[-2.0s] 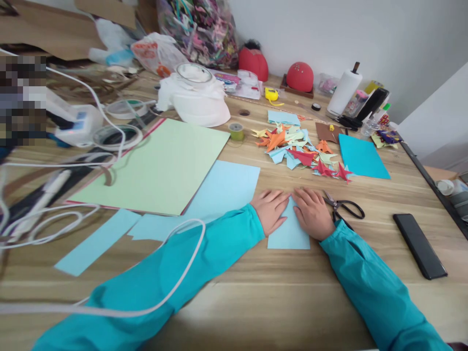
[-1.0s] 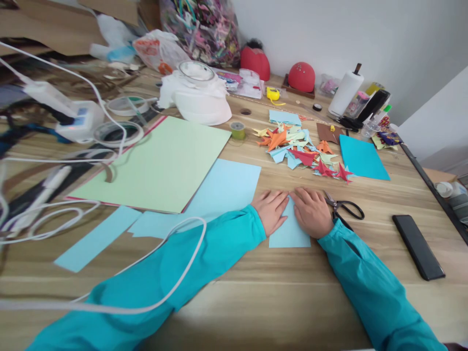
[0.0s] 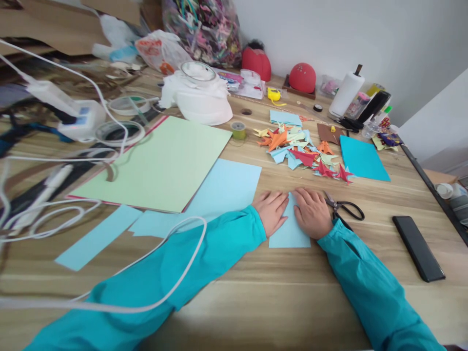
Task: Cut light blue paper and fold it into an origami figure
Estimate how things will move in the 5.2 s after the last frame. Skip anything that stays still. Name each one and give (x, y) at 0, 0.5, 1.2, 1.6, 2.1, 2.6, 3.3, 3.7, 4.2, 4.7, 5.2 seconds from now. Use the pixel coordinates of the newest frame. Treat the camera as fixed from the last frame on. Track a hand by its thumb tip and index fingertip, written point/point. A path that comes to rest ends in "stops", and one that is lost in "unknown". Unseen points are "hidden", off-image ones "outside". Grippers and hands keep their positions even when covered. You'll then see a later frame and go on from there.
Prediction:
left hand: (287, 217)/(290, 199) (287, 217)/(290, 199) (285, 218)/(288, 200) (285, 219)/(287, 201) (281, 219)/(286, 202) (275, 218)/(281, 206) (274, 220)/(274, 213) (285, 215)/(288, 209) (281, 219)/(287, 212) (286, 219)/(288, 204) (285, 213)/(287, 203)

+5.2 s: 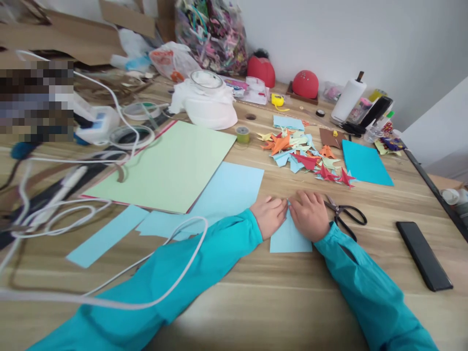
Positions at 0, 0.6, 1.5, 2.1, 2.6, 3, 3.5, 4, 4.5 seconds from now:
folded light blue paper with pointed tip: (290, 229) (291, 228) (290, 227) (292, 228) (293, 229) (293, 230) (290, 238) (296, 242) (298, 233)
left hand: (287, 216)/(289, 206) (285, 215)/(287, 206) (275, 221)/(269, 224) (287, 204)/(283, 202) (288, 211)/(283, 205) (289, 214)/(282, 210) (292, 208)/(292, 213) (292, 211)/(291, 218) (285, 213)/(283, 219)
right hand: (291, 205)/(289, 199) (290, 207)/(284, 201) (291, 205)/(286, 199) (304, 195)/(302, 185) (299, 199)/(299, 191) (300, 200)/(299, 197) (296, 206)/(298, 210) (298, 203)/(299, 209) (309, 195)/(309, 200)

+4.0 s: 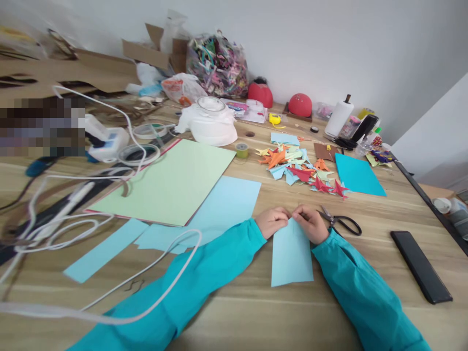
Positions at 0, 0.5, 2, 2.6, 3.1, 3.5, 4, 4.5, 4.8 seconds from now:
folded light blue paper with pointed tip: (292, 253) (293, 244) (286, 252) (282, 244) (282, 240) (287, 247) (292, 254) stops
left hand: (288, 223)/(287, 229) (280, 224)/(279, 230) (290, 216)/(287, 221) (285, 210)/(282, 212) (281, 205)/(278, 207) (287, 212)/(283, 214) (283, 218)/(281, 221) (287, 221)/(282, 221) (285, 212)/(283, 214)
right hand: (292, 214)/(293, 220) (303, 206)/(304, 211) (287, 219)/(291, 228) (292, 219)/(296, 228) (297, 211)/(297, 220) (288, 219)/(291, 223) (288, 224)/(292, 226) (291, 223)/(295, 226) (292, 221)/(296, 224)

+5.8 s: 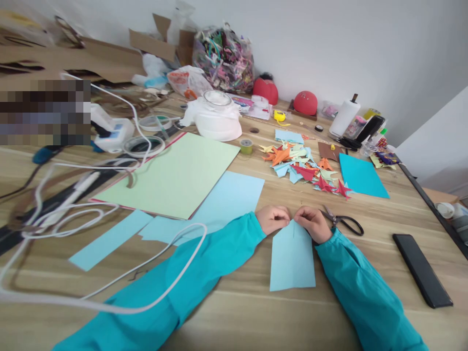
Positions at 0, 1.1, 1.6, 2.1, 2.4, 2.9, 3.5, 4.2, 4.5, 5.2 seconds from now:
folded light blue paper with pointed tip: (292, 256) (285, 255) (286, 255) (288, 245) (288, 243) (288, 237) stops
left hand: (291, 223)/(290, 228) (296, 221)/(286, 226) (292, 218)/(290, 222) (289, 207)/(282, 209) (287, 206)/(281, 207) (286, 202)/(279, 206) (287, 203)/(279, 207) (287, 203)/(279, 208) (287, 202)/(279, 207) (292, 213)/(284, 211)

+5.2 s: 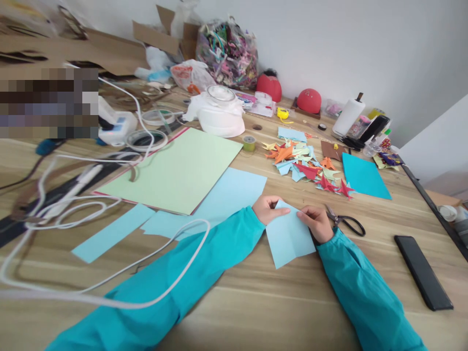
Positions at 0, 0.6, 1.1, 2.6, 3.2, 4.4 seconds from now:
folded light blue paper with pointed tip: (288, 235) (288, 235) (293, 226) (294, 237) (290, 229) (288, 234)
left hand: (294, 212)/(286, 210) (292, 200)/(281, 212) (294, 208)/(286, 212) (295, 214)/(285, 218) (282, 205)/(286, 202) (286, 215)/(287, 212)
right hand: (297, 214)/(299, 220) (296, 215)/(299, 220) (305, 205)/(305, 214) (301, 210)/(299, 213) (298, 210)/(298, 213) (300, 220)/(295, 223)

